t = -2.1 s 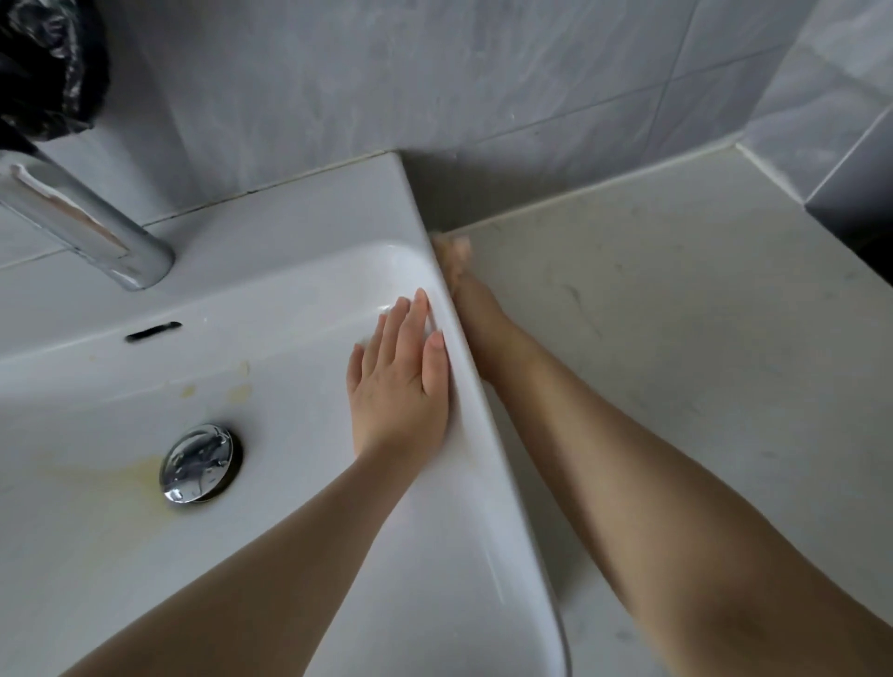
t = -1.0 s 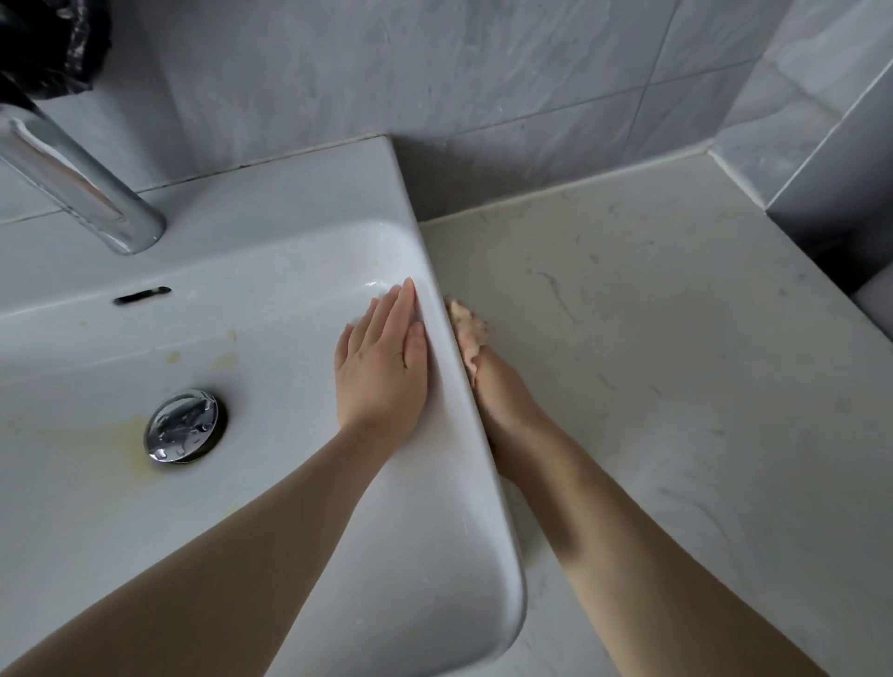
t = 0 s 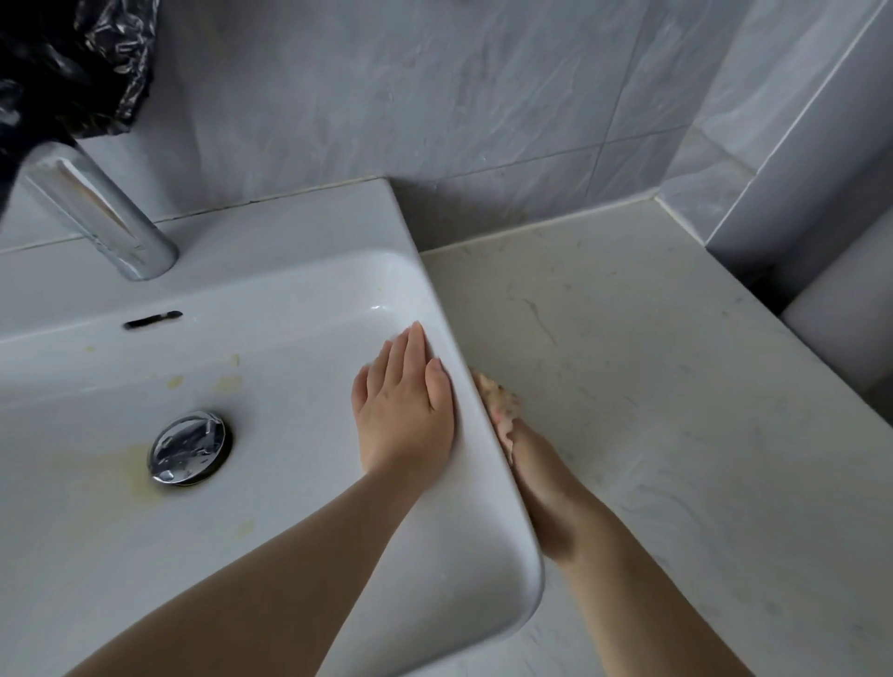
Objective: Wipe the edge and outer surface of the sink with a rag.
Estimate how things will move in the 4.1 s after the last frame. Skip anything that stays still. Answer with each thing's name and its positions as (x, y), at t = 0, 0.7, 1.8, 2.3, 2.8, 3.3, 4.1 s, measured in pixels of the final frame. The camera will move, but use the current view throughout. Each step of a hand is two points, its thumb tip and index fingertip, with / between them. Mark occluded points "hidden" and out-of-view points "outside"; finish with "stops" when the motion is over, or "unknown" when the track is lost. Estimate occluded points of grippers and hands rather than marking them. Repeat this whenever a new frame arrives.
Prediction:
peach patterned rag: (497, 405) (472, 361) (464, 368) (479, 391) (491, 408) (500, 447) (461, 412)
left hand: (425, 361)/(413, 317) (421, 358)/(411, 321) (414, 376)/(389, 341) (476, 386)/(455, 360) (470, 404)/(452, 367) (472, 404)/(456, 366) (463, 486)/(492, 489)
right hand: (474, 382)/(430, 398) (456, 359)/(410, 370) (449, 358)/(417, 356) (478, 371)/(423, 387) (480, 387)/(423, 403) (494, 432)/(448, 428) (478, 403)/(465, 421)

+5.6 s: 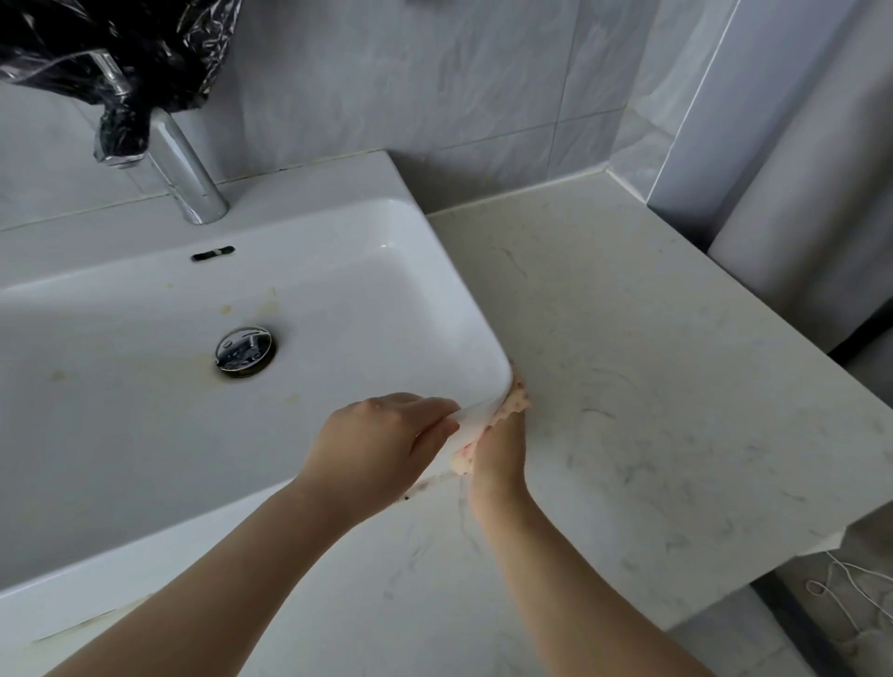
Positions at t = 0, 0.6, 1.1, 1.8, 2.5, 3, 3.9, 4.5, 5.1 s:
peach patterned rag: (494, 422) (488, 398) (474, 414) (446, 454) (423, 449) (394, 471) (433, 449) (367, 478) (354, 487)
left hand: (448, 415)/(455, 420) (380, 443)/(380, 456) (380, 440)/(373, 457) (355, 457)/(383, 443) (320, 463)/(347, 449) (270, 491)/(293, 469) (248, 534)/(236, 529) stops
right hand: (494, 369)/(479, 358) (469, 389)/(488, 371) (487, 364)/(500, 341) (440, 392)/(470, 392) (402, 396)/(432, 407) (374, 419)/(424, 424) (413, 415)/(434, 405) (352, 429)/(398, 425) (369, 427)/(402, 426)

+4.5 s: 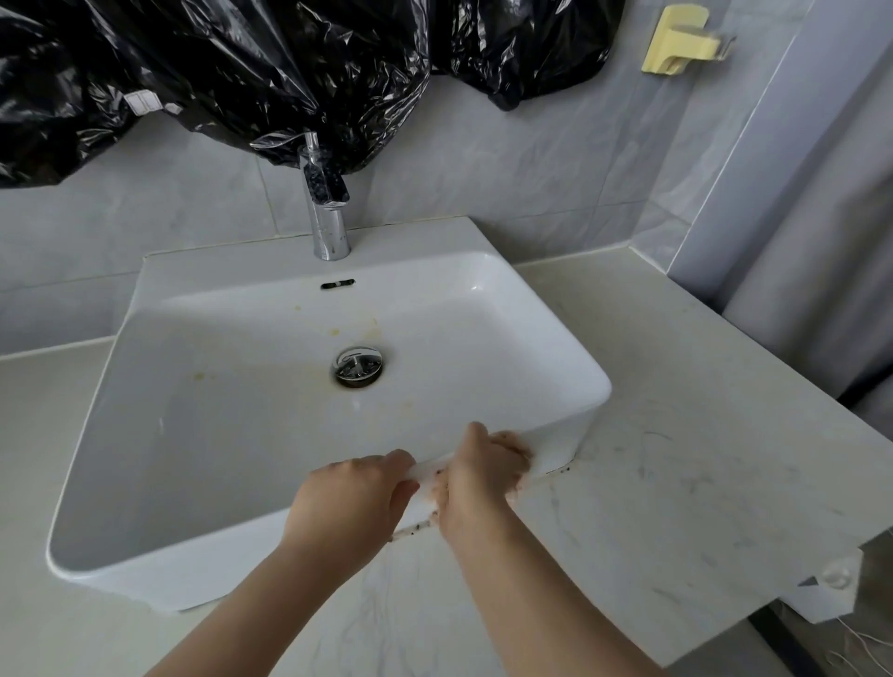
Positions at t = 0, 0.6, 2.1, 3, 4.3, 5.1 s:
peach patterned rag: (479, 475) (460, 486) (455, 475) (476, 445) (355, 526) (367, 486)
left hand: (399, 504)/(394, 501) (401, 502)/(398, 496) (356, 485)/(372, 470) (355, 484)/(371, 467) (266, 532)/(237, 549) (220, 529)/(178, 561)
right hand: (478, 425)/(495, 434) (484, 428)/(494, 437) (461, 450)/(501, 430) (448, 438)/(491, 401) (403, 486)/(420, 467) (305, 477)/(326, 493)

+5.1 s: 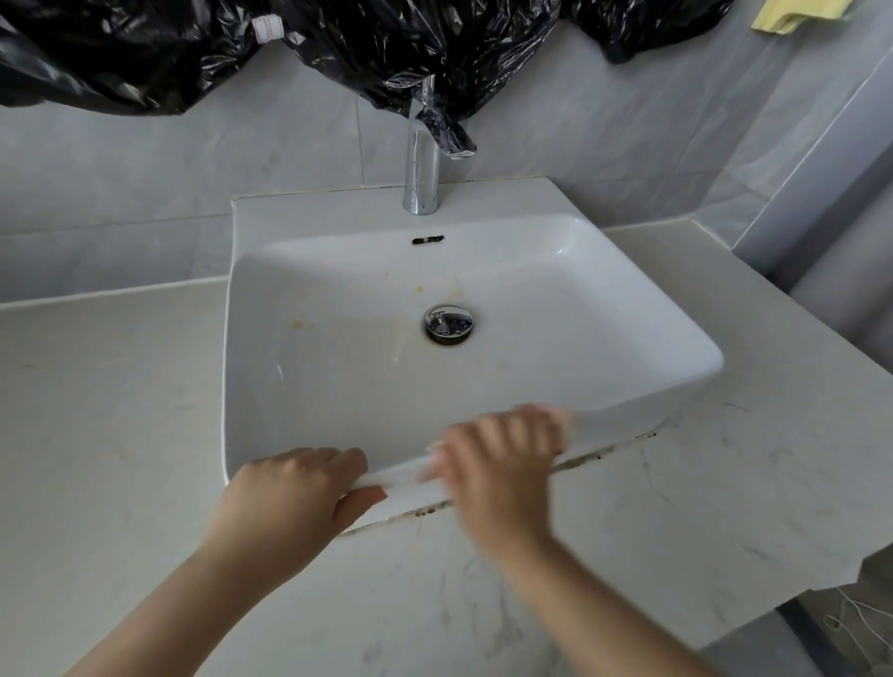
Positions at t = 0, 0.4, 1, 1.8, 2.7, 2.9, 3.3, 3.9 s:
peach patterned rag: (505, 437) (514, 436) (495, 430) (479, 489) (521, 475) (352, 529) (400, 511) (183, 529)
left hand: (383, 468)/(331, 496) (339, 494)/(308, 499) (339, 493)/(308, 495) (343, 494)/(312, 491) (336, 494)/(329, 484) (323, 498)/(326, 478) (284, 501)/(294, 478) (109, 481)/(120, 484)
right hand: (451, 425)/(458, 442) (461, 449)/(483, 421) (449, 465)/(454, 418) (471, 490)/(499, 470) (481, 482)/(501, 471) (356, 522)/(374, 516) (378, 513)/(390, 515) (289, 454)/(268, 410)

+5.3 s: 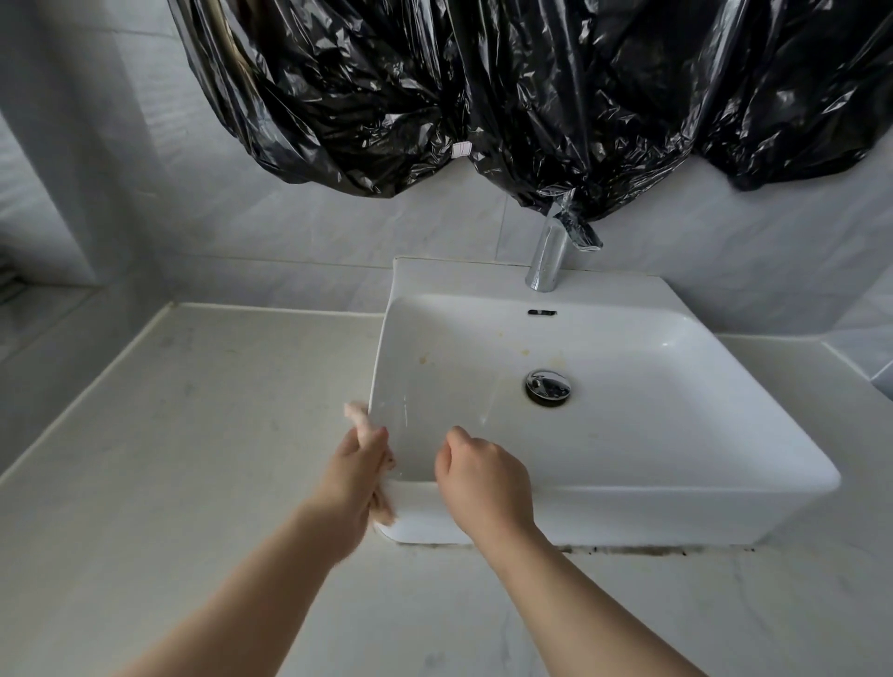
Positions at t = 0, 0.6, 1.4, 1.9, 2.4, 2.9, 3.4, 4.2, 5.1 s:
peach patterned rag: (371, 458) (391, 514) (366, 422) (368, 405) (362, 436) (369, 409) (366, 403) (373, 378) (372, 378)
left hand: (385, 440)/(400, 437) (370, 454)/(415, 469) (373, 389)/(404, 402) (374, 374)/(412, 385) (372, 395)/(420, 417) (384, 388)/(398, 395) (384, 393)/(380, 395) (391, 368)/(393, 358) (386, 361)/(425, 372)
right hand: (449, 465)/(457, 466) (451, 451)/(450, 478) (440, 446)/(430, 449) (419, 463)/(400, 424) (428, 459)/(401, 423) (423, 446)/(404, 417) (425, 443)/(404, 416) (424, 425)/(411, 415) (411, 404)/(411, 389)

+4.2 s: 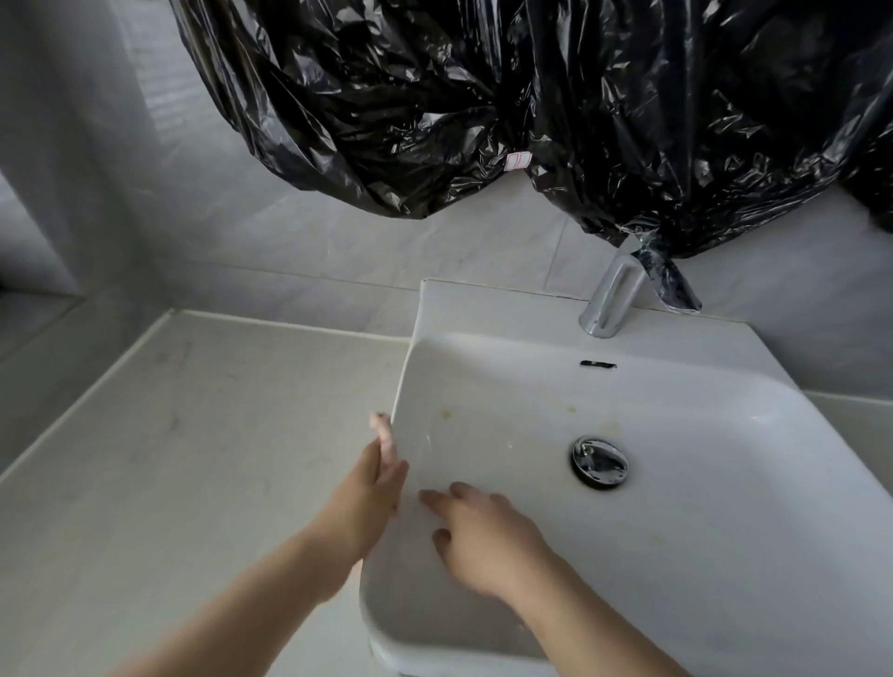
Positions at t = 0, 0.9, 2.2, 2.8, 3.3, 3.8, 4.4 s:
peach patterned rag: (384, 449) (382, 450) (426, 285) (413, 305) (417, 299) (429, 290) (452, 293)
left hand: (406, 441)/(410, 421) (402, 426)/(449, 447) (426, 282)/(444, 304) (427, 313)/(456, 322) (429, 299)/(430, 300) (442, 300)/(432, 278) (411, 303)/(411, 287)
right hand: (443, 516)/(427, 492) (429, 480)/(431, 453) (464, 382)/(460, 342) (463, 385)/(462, 338) (462, 389)/(461, 339) (464, 364)/(458, 314) (425, 310)/(416, 287)

